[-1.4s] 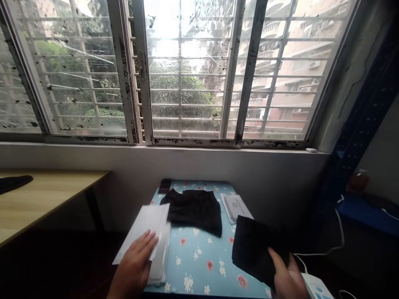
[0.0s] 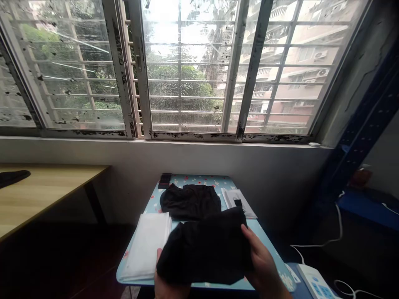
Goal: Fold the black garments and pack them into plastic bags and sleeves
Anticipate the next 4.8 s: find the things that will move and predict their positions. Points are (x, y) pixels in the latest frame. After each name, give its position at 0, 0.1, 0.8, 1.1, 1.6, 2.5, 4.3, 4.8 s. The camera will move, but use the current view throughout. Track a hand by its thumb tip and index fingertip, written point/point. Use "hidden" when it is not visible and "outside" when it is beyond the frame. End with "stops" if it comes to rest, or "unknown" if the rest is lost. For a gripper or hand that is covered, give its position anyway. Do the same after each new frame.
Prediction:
black balaclava-like garment: (204, 248) (198, 245) (194, 205) stops
frosted plastic bag with printed logo: (239, 202) (239, 202) (239, 202) (239, 202) (239, 202) (239, 202) (237, 280) (227, 278)
right hand: (239, 225)/(232, 220) (240, 222)/(231, 217) (220, 205)/(220, 200) (223, 222)/(221, 219) (217, 190)/(219, 192) (213, 178)/(215, 178) unknown

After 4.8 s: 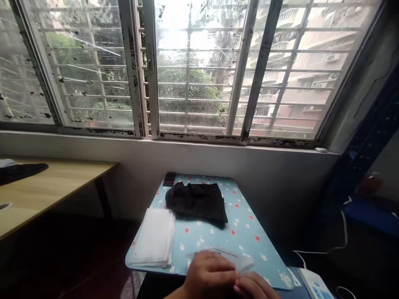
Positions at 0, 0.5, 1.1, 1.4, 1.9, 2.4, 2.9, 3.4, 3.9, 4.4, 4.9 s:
black balaclava-like garment: hidden hidden (227, 265) (235, 279) (258, 271) (281, 263) (237, 262) (200, 256) (195, 219) (195, 200) (197, 201)
frosted plastic bag with printed logo: (228, 262) (233, 257) (227, 263) (220, 266) (213, 274) (159, 216) (156, 242) stops
left hand: (239, 287)/(241, 277) (202, 255)/(207, 249) (202, 260)/(209, 255) (216, 282)/(225, 278) (209, 270)/(222, 271) (153, 242)/(164, 225) (181, 258)/(194, 245) (160, 245)/(193, 248) (148, 206)/(171, 204) (169, 206)/(173, 198) (174, 187)/(174, 189)

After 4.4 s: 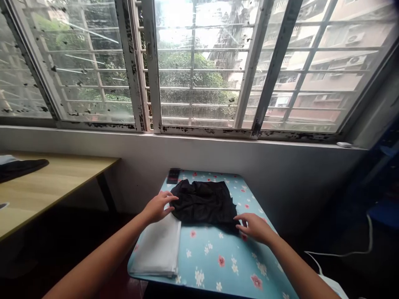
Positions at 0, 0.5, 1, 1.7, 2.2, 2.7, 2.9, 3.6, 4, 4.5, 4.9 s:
black balaclava-like garment: (203, 203) (205, 203) (202, 204) (203, 203) (209, 194) (209, 192) (213, 193) stops
frosted plastic bag with printed logo: (158, 247) (158, 247) (158, 247) (158, 247) (158, 247) (158, 247) (158, 247) (159, 227) (161, 219) (157, 223) (158, 210)
stack of frosted plastic bags: (158, 249) (158, 249) (158, 249) (158, 249) (158, 249) (158, 249) (158, 249) (158, 228) (161, 219) (157, 223) (158, 210)
pile of black garments: (203, 206) (203, 206) (203, 206) (203, 202) (210, 195) (209, 193) (213, 194) stops
left hand: (174, 209)/(178, 200) (179, 187)/(179, 189) (179, 186)/(175, 188) (186, 197)/(184, 188) (191, 190)/(189, 186) (178, 192)/(176, 185) (147, 204)/(145, 206) (155, 218)/(153, 214) (154, 216)/(151, 209) (149, 223)/(149, 224) (148, 209)/(150, 208)
right hand: (238, 226)/(234, 221) (229, 181)/(229, 181) (205, 182)/(210, 187) (215, 208)/(217, 198) (222, 199)/(221, 191) (220, 203)/(217, 200) (194, 228)/(189, 220) unknown

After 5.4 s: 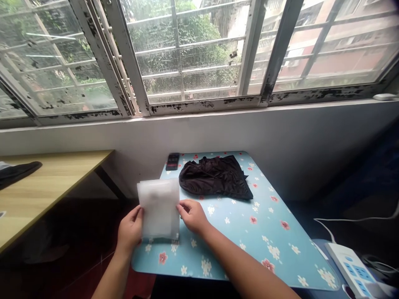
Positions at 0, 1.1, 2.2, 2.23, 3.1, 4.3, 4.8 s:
black balaclava-like garment: (215, 177) (215, 177) (214, 177) (214, 177) (217, 184) (225, 232) (229, 242)
left hand: (145, 209)/(146, 206) (173, 195)/(176, 189) (185, 191)/(188, 187) (185, 191)/(188, 187) (182, 197)/(184, 196) (185, 204)/(186, 205) (179, 220)/(181, 212)
right hand: (177, 206)/(176, 211) (213, 200)/(209, 199) (247, 194)/(244, 192) (248, 194)/(244, 191) (269, 209)/(263, 206) (267, 205)/(266, 206) (277, 238)/(280, 245)

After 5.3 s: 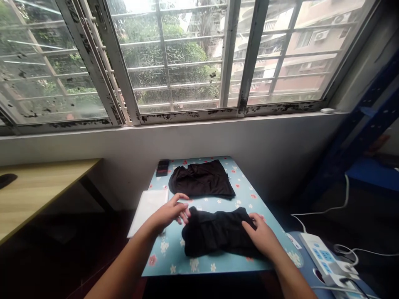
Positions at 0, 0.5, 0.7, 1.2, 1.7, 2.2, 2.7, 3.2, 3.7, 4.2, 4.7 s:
black balaclava-like garment: (219, 233) (218, 230) (205, 230) (204, 234) (203, 240) (201, 241) (202, 242) (201, 240) (208, 255) (204, 265) (204, 251)
frosted plastic bag with printed logo: (148, 211) (148, 211) (148, 211) (148, 211) (148, 211) (148, 211) (148, 211) (148, 208) (195, 203) (203, 216) (202, 211)
left hand: (187, 205)/(188, 204) (191, 212)/(194, 218) (174, 203)/(181, 207) (198, 218)/(197, 208) (186, 245)/(188, 219) (188, 254)/(192, 233) (165, 219)/(163, 212) (154, 214)/(155, 216) (185, 215)/(188, 214) (189, 225)/(197, 219) (198, 228)/(204, 222)
right hand: (244, 220)/(245, 220) (237, 215)/(241, 205) (185, 277)/(181, 243) (203, 263)/(201, 260) (216, 267)/(211, 256) (225, 259)/(219, 264) (226, 268)/(212, 268) (213, 242)/(208, 241) (200, 235)/(199, 230) (201, 244)/(194, 241) (204, 224)/(205, 218)

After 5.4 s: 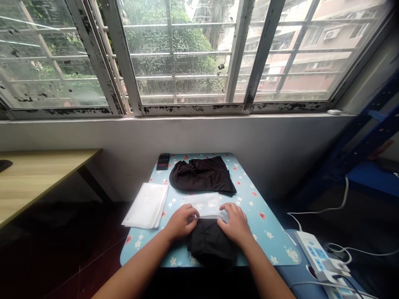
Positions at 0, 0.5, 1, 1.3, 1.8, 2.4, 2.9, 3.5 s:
black balaclava-like garment: (211, 240) (213, 246) (212, 254) (204, 236) (208, 237) (203, 222) (202, 217) (210, 230)
frosted plastic bag with printed logo: (204, 207) (206, 213) (208, 224) (205, 221) (203, 222) (203, 216) (202, 216) (205, 229)
left hand: (194, 222)/(199, 220) (199, 234)/(202, 232) (212, 222)/(217, 210) (210, 217)/(216, 208) (209, 216)/(214, 208) (209, 224)/(216, 215) (178, 237)/(191, 226) (194, 255)/(203, 254)
right hand: (222, 217)/(221, 210) (225, 245)/(221, 232) (229, 278)/(204, 242) (209, 236)/(199, 225) (207, 272)/(200, 241) (199, 241)/(198, 229) (218, 259)/(212, 241) (208, 257)/(201, 257)

